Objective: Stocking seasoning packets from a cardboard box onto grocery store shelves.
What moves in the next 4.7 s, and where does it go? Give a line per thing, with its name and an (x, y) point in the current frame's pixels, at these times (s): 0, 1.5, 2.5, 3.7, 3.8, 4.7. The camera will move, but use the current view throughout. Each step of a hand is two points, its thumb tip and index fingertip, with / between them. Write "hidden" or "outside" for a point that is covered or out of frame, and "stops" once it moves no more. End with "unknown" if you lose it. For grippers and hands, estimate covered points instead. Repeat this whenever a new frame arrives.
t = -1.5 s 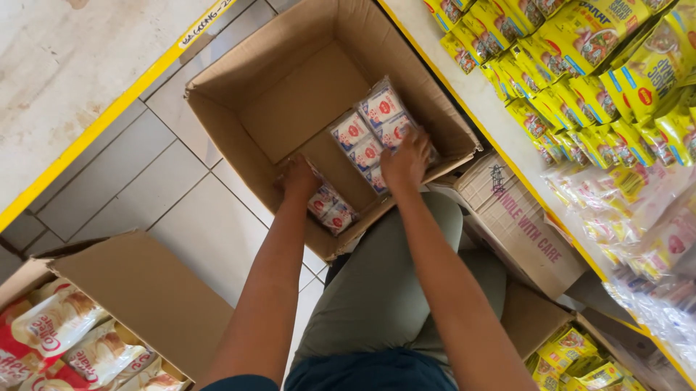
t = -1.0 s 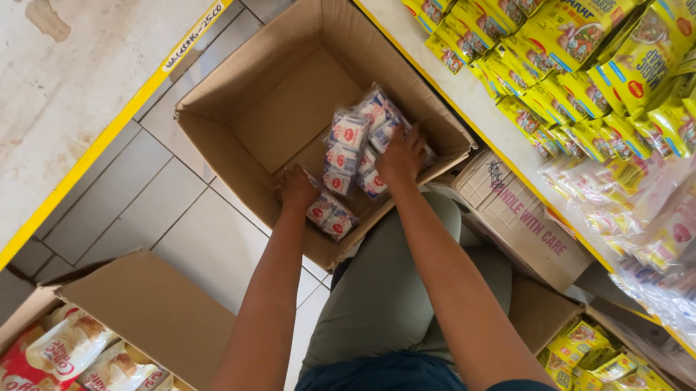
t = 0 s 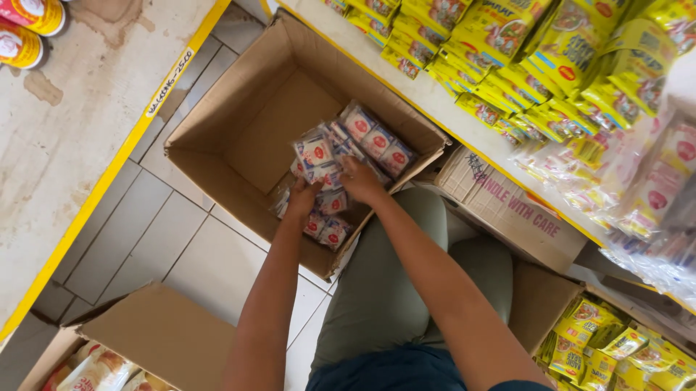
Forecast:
white and blue seasoning packet strip: (322, 169) (691, 234) outside (690, 216) stops
left hand: (324, 179)/(322, 176) (680, 284)/(685, 243) (685, 257)/outside (314, 198)/(301, 186) (313, 200)/(298, 185) (331, 185)/(314, 155)
right hand: (343, 174)/(346, 158) outside outside (349, 206)/(345, 194) (348, 203)/(344, 192) (337, 208)/(343, 192)

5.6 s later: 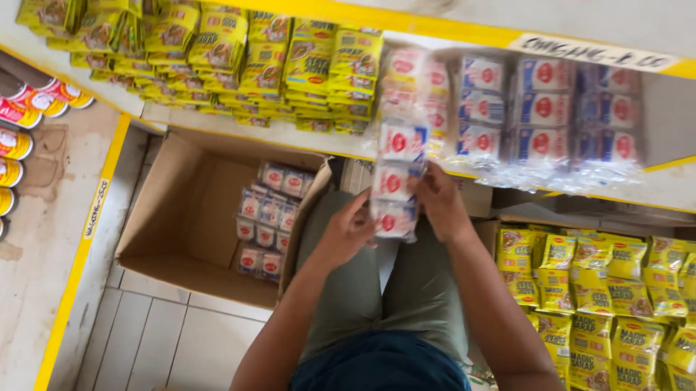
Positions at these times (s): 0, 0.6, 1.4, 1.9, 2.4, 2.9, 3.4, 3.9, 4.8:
white and blue seasoning packet strip: (398, 180) (437, 111) (435, 113) (430, 118) (437, 110) (419, 112) stops
white and blue seasoning packet strip: (261, 264) (261, 264) (261, 264) (261, 264) (261, 264) (261, 264) (252, 268) (253, 258) (210, 252)
left hand: (377, 223)/(369, 190) (436, 149)/(424, 120) (428, 162)/(421, 129) (433, 155)/(408, 112) (425, 143)/(410, 110) (282, 245)/(279, 233) (245, 269)/(253, 261) (250, 264)/(261, 259) (194, 252)/(193, 247)
right hand: (409, 182)/(407, 168) (457, 118)/(465, 96) (424, 111)/(428, 85) (425, 106)/(430, 82) (420, 103)/(427, 77) (290, 213)/(285, 209) (249, 260)/(240, 254) (262, 269)/(262, 254) (206, 231)/(209, 229)

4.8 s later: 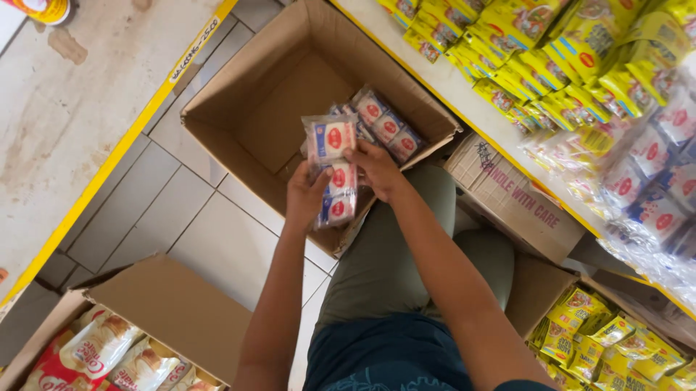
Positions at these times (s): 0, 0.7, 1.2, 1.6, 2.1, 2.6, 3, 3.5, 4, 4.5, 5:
white and blue seasoning packet strip: (334, 174) (459, 213) (635, 160) (605, 120) (599, 118) (604, 118) (600, 122) stops
white and blue seasoning packet strip: hidden (331, 200) (331, 200) (331, 200) (331, 200) (331, 200) (331, 200) (309, 198) (302, 189) (305, 178) (305, 168)
left hand: (327, 170)/(324, 161) (437, 271)/(437, 254) (605, 214)/(597, 196) (597, 169)/(590, 155) (590, 162)/(581, 148) (591, 165)/(581, 151) (495, 178)/(492, 168) (282, 191)/(295, 185) (289, 187)/(298, 199) (304, 179)/(290, 190) (304, 175)/(295, 162)
right hand: (348, 152)/(343, 148) (524, 211)/(510, 195) outside (680, 123)/outside (680, 125)/outside (673, 123)/outside outside (325, 168)/(316, 165) (313, 187)/(312, 180) (323, 182)/(320, 178) (322, 147)/(317, 145)

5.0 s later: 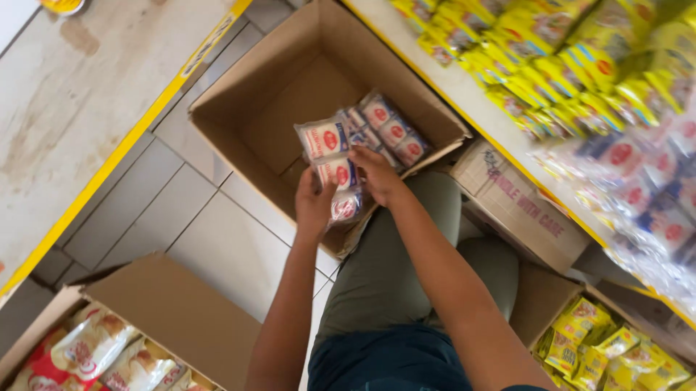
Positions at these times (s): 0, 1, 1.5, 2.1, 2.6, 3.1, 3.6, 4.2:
white and blue seasoning packet strip: (334, 172) (581, 247) (648, 218) (654, 173) (645, 172) (679, 155) (688, 148) outside
left hand: (335, 179)/(327, 165) (544, 302)/(540, 270) (610, 266)/(601, 254) (628, 216)/(613, 206) (630, 207)/(609, 194) (639, 197)/(625, 186) (632, 191)/(621, 182) (347, 175)/(358, 173)
right hand: (354, 152)/(347, 150) (646, 263)/(639, 253) outside outside outside/(695, 167) outside outside (460, 167)/(451, 158)

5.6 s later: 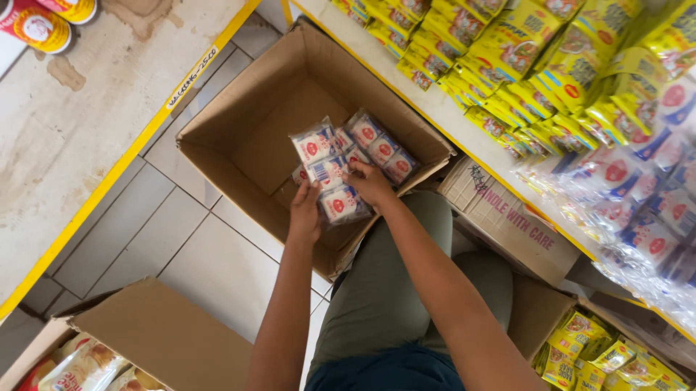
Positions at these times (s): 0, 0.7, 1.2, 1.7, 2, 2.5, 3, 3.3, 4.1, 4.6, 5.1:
white and blue seasoning packet strip: (328, 173) (451, 248) (611, 293) (646, 208) (645, 199) (643, 200) (645, 201) (650, 211) (626, 192) stops
white and blue seasoning packet strip: (306, 181) (306, 181) (306, 181) (306, 181) (306, 181) (306, 181) (306, 181) (306, 181) (306, 181) (317, 190) (317, 188)
left hand: (317, 183)/(321, 177) (434, 266)/(434, 242) (604, 305)/(599, 282) (640, 214)/(639, 199) (656, 209)/(641, 207) (664, 212)/(643, 216) (663, 247)/(656, 226) (663, 265)/(661, 236) (303, 201)/(312, 192) (308, 191)/(314, 187) (312, 195)/(313, 192)
right hand: (343, 178)/(345, 172) (477, 272)/(468, 253) (620, 323)/(614, 308) (664, 240)/(687, 230) (658, 227)/(679, 219) (661, 228)/(679, 222) (662, 232)/(678, 226) (666, 241)/(688, 234) (474, 222)/(465, 210) (329, 181)/(322, 176) (327, 199)/(326, 180)

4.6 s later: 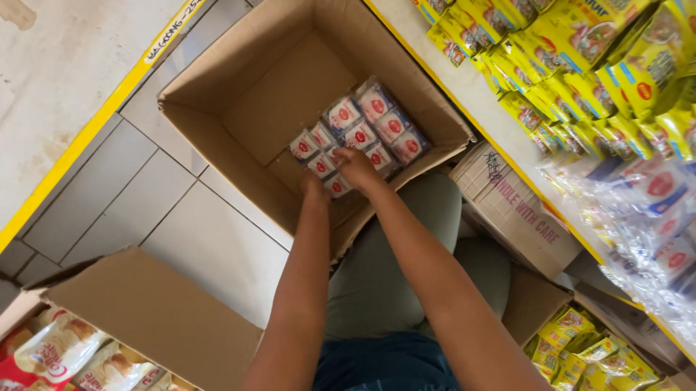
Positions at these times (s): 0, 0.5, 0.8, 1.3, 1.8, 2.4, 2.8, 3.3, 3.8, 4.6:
white and blue seasoning packet strip: (320, 165) (321, 163) (324, 165) (328, 163) (333, 157) (435, 220) (529, 298) (637, 354) (691, 273) (694, 268)
left hand: (310, 167)/(316, 162) (314, 171)/(314, 167) (316, 166)/(318, 167) (327, 170)/(331, 175) (324, 160)/(316, 160) (410, 224)/(407, 193) (499, 293)/(499, 259) (607, 339)/(611, 304) (673, 253)/(680, 236) (676, 256)/(686, 229)
right hand: (338, 162)/(331, 154) (333, 182)/(333, 158) (336, 179)/(337, 167) (330, 182)/(340, 169) (342, 167)/(348, 164) (449, 219)/(442, 188) (539, 296)/(531, 262) (655, 368)/(652, 338) outside (680, 282)/outside

